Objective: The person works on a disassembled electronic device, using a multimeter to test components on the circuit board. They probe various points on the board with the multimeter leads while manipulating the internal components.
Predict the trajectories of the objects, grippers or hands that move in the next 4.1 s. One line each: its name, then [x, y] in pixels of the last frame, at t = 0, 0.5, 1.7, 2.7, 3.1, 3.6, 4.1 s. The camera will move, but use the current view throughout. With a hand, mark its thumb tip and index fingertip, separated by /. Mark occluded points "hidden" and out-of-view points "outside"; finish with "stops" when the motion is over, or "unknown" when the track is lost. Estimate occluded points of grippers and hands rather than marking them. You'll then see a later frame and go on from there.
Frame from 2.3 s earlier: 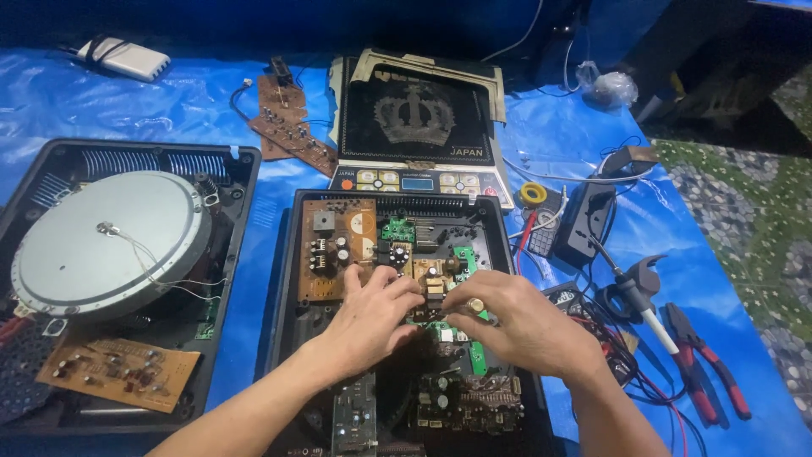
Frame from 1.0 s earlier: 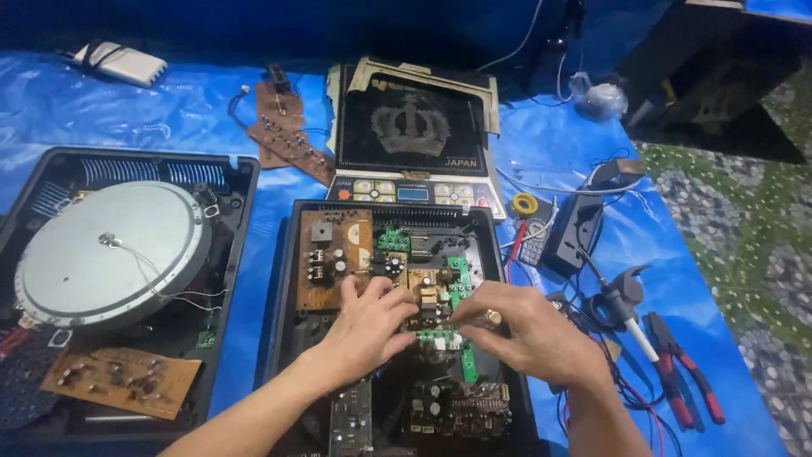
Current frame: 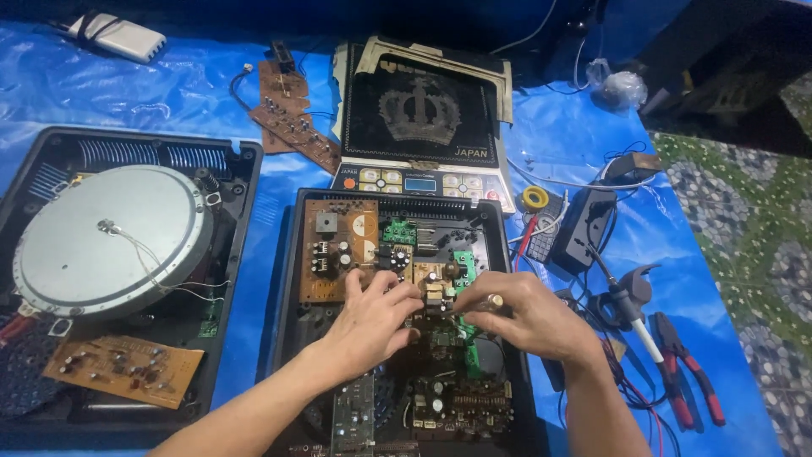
right hand: [463, 316]/[452, 312] [469, 306]/[455, 298] [463, 323]/[449, 314] [470, 307]/[456, 299] [469, 305]/[455, 299] [472, 297]/[459, 294] [460, 323]/[448, 312]

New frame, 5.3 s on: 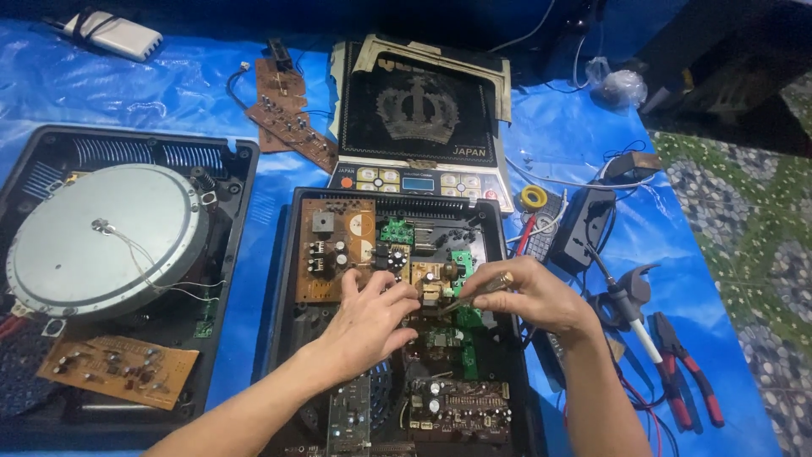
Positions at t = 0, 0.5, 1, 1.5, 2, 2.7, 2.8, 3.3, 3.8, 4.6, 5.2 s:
small thin screwdriver: [476, 294] [471, 304] [456, 311] [471, 268] [460, 267] [436, 265] [436, 265] [422, 270] [435, 262] stops
left hand: [415, 338]/[416, 305] [405, 337]/[416, 304] [399, 332]/[418, 302] [405, 334]/[409, 310] [416, 334]/[411, 313] [387, 289]/[386, 253] [394, 292]/[386, 249] [386, 283]/[382, 248] stops
right hand: [473, 302]/[459, 298] [451, 317]/[443, 313] [434, 325]/[435, 318] [466, 275]/[461, 262] [456, 275]/[448, 263] [439, 275]/[431, 260] [436, 276]/[431, 261] [419, 297]/[414, 284] [438, 276]/[433, 259] stops

